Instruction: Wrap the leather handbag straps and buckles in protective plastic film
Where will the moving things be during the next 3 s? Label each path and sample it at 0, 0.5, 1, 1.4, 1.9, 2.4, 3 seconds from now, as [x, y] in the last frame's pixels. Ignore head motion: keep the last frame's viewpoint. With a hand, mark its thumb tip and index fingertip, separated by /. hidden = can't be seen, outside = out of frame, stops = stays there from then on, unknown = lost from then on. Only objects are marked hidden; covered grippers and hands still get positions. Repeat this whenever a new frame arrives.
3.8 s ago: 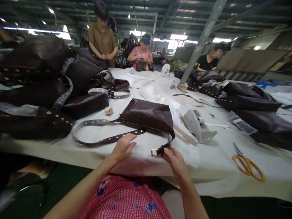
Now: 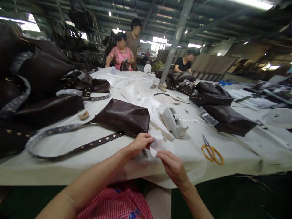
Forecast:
small piece of translucent plastic film: [156, 145] [160, 144] [149, 147] [142, 145] [157, 145] [154, 145] [151, 140]
left hand: [158, 138]/[154, 142] [158, 146]/[153, 147] [149, 146]/[146, 145] [138, 144]/[137, 146] [96, 119]/[97, 117] [87, 117]/[88, 118] [121, 129]/[121, 140]
right hand: [162, 157]/[156, 156] [161, 142]/[160, 139] [146, 151]/[146, 148] [142, 148]/[143, 146] [156, 137]/[158, 139] [154, 139]/[156, 141] [153, 138]/[154, 140]

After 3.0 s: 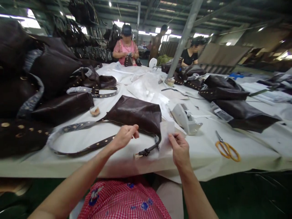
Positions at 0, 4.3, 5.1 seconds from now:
small piece of translucent plastic film: [167, 136] [140, 152] [142, 169]
left hand: [137, 125]/[136, 137] [140, 151]/[138, 152] [148, 164]/[146, 165]
right hand: [168, 134]/[168, 136] [162, 152]/[159, 152] [154, 159]/[152, 152]

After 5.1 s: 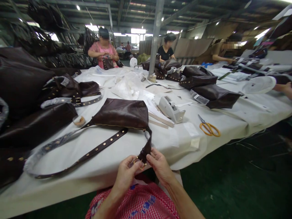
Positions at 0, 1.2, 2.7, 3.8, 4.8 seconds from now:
small piece of translucent plastic film: [138, 168] [131, 178] [132, 179] [132, 177] [134, 178]
left hand: [142, 162]/[141, 164] [134, 171]/[135, 174] [136, 169]/[135, 170] [137, 165]/[137, 165] [135, 170]/[138, 171]
right hand: [147, 155]/[144, 149] [149, 150]/[148, 151] [146, 153]/[147, 151] [140, 159]/[144, 152] [140, 165]/[144, 157]

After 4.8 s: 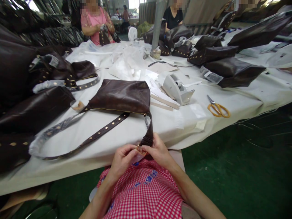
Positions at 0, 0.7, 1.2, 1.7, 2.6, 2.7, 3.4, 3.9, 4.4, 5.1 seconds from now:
small piece of translucent plastic film: [137, 158] [136, 163] [136, 162] [137, 164] [139, 162] stops
left hand: [138, 151]/[141, 152] [138, 156]/[140, 145] [139, 152]/[138, 146] [141, 154]/[140, 144] [144, 151]/[137, 136] [143, 151]/[136, 135] [141, 155]/[141, 156] [142, 152]/[142, 151] [142, 152]/[143, 154] [144, 150]/[143, 148]
right hand: [143, 146]/[147, 139] [143, 146]/[146, 139] [141, 146]/[145, 138] [142, 146]/[146, 140] [149, 141]/[146, 140] [148, 140]/[146, 140] stops

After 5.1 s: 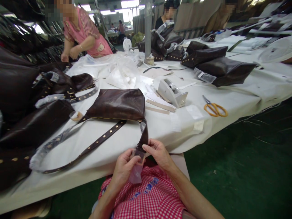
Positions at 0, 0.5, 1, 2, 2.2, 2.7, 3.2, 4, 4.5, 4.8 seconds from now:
small piece of translucent plastic film: [136, 170] [137, 169] [137, 168] [140, 166] [140, 167] [142, 168] [137, 169] [134, 166] [136, 167] [141, 166]
left hand: [141, 157]/[140, 155] [141, 159]/[140, 156] [141, 155]/[141, 154] [146, 150]/[145, 146] [145, 151]/[145, 147] [144, 151]/[146, 148] [141, 149]/[140, 148] [138, 156]/[138, 158] [140, 151]/[142, 146] [144, 149]/[144, 145]
right hand: [142, 146]/[142, 147] [142, 147]/[143, 149] [142, 149]/[143, 150] [147, 153]/[147, 155] [147, 153]/[148, 156] [148, 155]/[146, 157] [150, 152]/[150, 152] [142, 144]/[145, 146] [142, 145]/[144, 147] [148, 154]/[151, 154]

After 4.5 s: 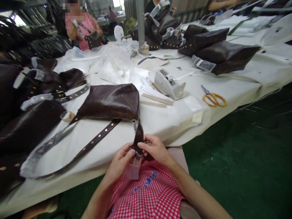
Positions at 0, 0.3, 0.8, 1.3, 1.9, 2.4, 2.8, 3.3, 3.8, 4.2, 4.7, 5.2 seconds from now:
small piece of translucent plastic film: [133, 167] [139, 166] [143, 166] [142, 166] [141, 166] [142, 169] [143, 169] [134, 166] [132, 169] [136, 170] stops
left hand: [137, 150]/[139, 143] [141, 148]/[141, 143] [145, 149]/[145, 145] [143, 150]/[145, 148] [144, 150]/[143, 147] [142, 152]/[144, 148] [137, 154]/[139, 155] [137, 156]/[139, 148] [136, 150]/[135, 148] [139, 150]/[138, 147] stops
right hand: [138, 144]/[141, 145] [146, 153]/[148, 152] [147, 152]/[148, 156] [146, 155]/[145, 156] [147, 154]/[148, 157] [149, 151]/[151, 155] [147, 153]/[150, 156] [144, 153]/[144, 157] [149, 147]/[151, 151] [144, 152]/[145, 153] [145, 152]/[144, 155] [145, 153]/[142, 156]

